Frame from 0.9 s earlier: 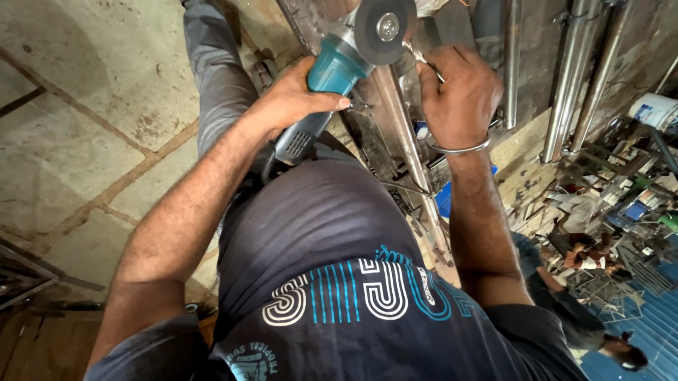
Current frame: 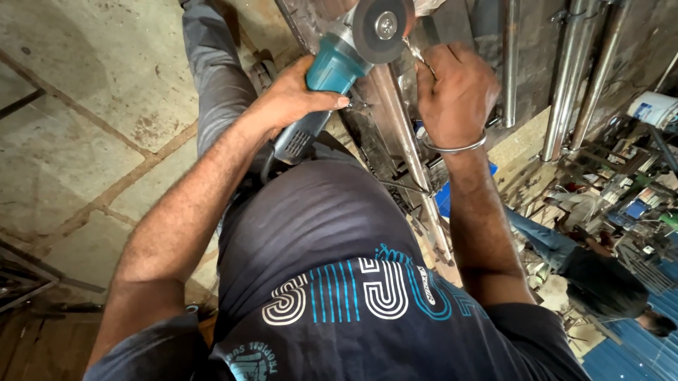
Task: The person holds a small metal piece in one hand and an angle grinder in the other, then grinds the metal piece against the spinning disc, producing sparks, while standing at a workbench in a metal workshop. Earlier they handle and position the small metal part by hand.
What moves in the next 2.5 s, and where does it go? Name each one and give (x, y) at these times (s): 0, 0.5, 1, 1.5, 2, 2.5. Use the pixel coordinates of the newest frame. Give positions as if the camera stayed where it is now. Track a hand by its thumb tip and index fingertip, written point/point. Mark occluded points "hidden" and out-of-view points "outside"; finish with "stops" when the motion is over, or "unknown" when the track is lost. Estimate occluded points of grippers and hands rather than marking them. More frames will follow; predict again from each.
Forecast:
teal angle grinder: (337, 68) (324, 62) (310, 58) (324, 54) (300, 59) (284, 68)
metal drill bit: (421, 58) (458, 102) (540, 214) outside outside outside
left hand: (343, 104)/(329, 68) (331, 97)/(313, 62) (323, 91)/(311, 51) (335, 87)/(322, 54) (312, 94)/(300, 57) (300, 102)/(287, 57)
right hand: (417, 65)/(429, 64) (461, 115)/(457, 98) (532, 215)/(559, 206) outside outside outside/(629, 374)

